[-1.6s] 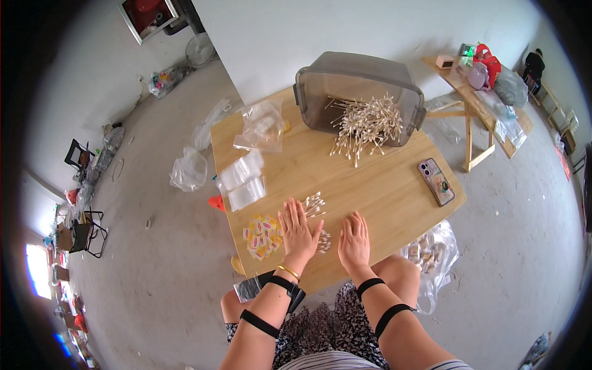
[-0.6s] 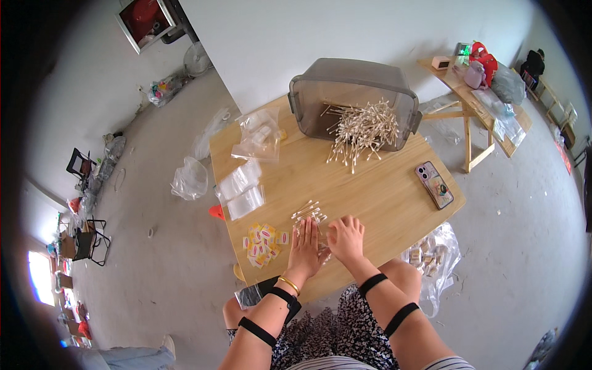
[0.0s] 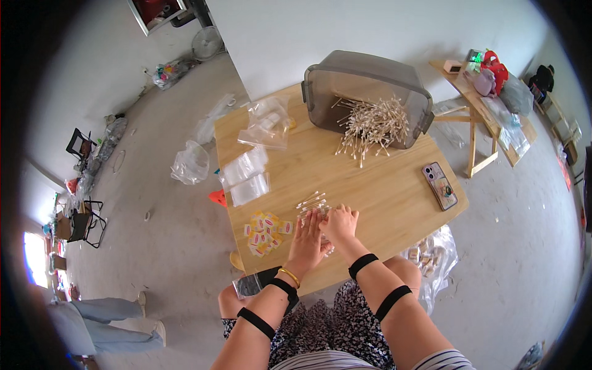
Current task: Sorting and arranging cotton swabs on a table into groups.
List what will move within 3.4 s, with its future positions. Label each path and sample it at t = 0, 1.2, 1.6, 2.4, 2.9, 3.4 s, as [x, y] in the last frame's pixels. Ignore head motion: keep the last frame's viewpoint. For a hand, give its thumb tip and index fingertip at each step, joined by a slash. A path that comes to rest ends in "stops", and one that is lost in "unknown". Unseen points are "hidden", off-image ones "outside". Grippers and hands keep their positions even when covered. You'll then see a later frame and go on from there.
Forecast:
left hand: [332, 244]/[319, 215] [333, 243]/[317, 215] [326, 222]/[310, 195] [331, 231]/[315, 200] unknown
right hand: [325, 222]/[329, 221] [336, 200]/[327, 196] [343, 207]/[336, 200] [346, 208]/[339, 198] [340, 215]/[336, 205] [343, 211]/[339, 198]

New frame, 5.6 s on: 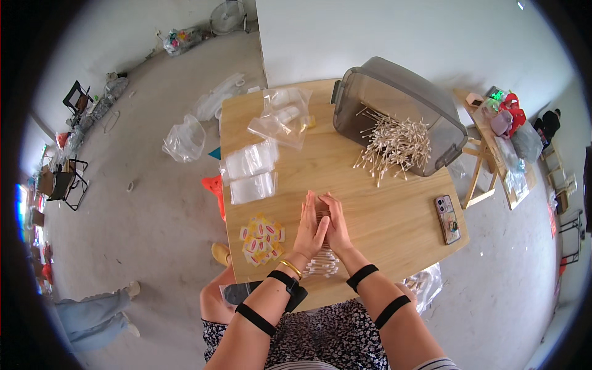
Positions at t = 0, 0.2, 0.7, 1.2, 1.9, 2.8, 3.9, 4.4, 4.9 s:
left hand: [326, 218]/[312, 193] [319, 217]/[312, 194] [294, 252]/[287, 227] [304, 300]/[301, 278] [301, 297]/[302, 274] [301, 308]/[303, 275] [297, 259]/[285, 236] [324, 238]/[306, 209] [323, 224]/[305, 195]
right hand: [321, 215]/[320, 197] [352, 221]/[348, 204] [360, 248]/[360, 233] [351, 258]/[358, 246] [339, 254]/[343, 243] unknown

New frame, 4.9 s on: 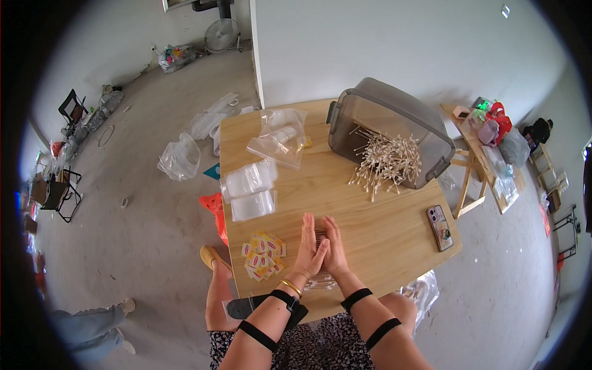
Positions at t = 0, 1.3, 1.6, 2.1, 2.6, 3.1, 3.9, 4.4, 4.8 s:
small bunch of cotton swabs: hidden hidden hidden hidden hidden [364, 174] [318, 223] [325, 221] [322, 222]
right hand: [324, 237]/[327, 219] [347, 269]/[363, 251] [345, 270]/[360, 251] [345, 268]/[359, 251] [350, 237]/[363, 220] [350, 184]/[352, 173] [336, 229]/[328, 221] [334, 225]/[336, 213] [349, 219]/[350, 216]

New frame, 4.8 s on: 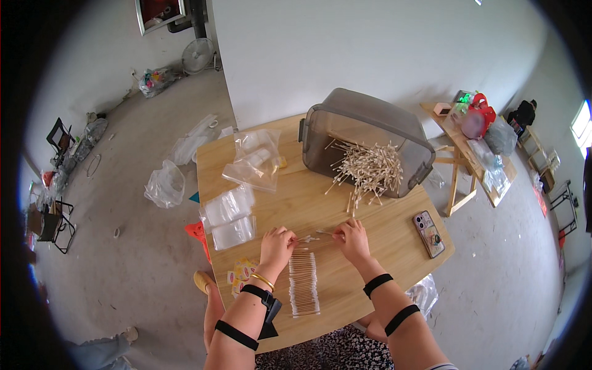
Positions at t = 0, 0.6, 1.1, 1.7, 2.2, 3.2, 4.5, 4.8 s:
large bunch of cotton swabs: [303, 284] [303, 284] [304, 287] [300, 281] [298, 281] [309, 273] [298, 281] [300, 281]
small bunch of cotton swabs: [307, 240] [306, 246] [306, 247] [301, 235] [301, 233] [306, 228] [303, 233] [303, 236]
left hand: [296, 243]/[294, 241] [309, 258]/[297, 233] [315, 263]/[298, 235] [309, 247]/[298, 217] [315, 248]/[301, 215] [225, 206]/[215, 189] [316, 246]/[298, 216] [312, 246]/[295, 220]
right hand: [334, 236]/[335, 232] [320, 232]/[317, 221] [335, 251]/[341, 235] [332, 270]/[350, 250] [331, 271]/[349, 252] [340, 268]/[356, 247] [329, 271]/[348, 252] unknown

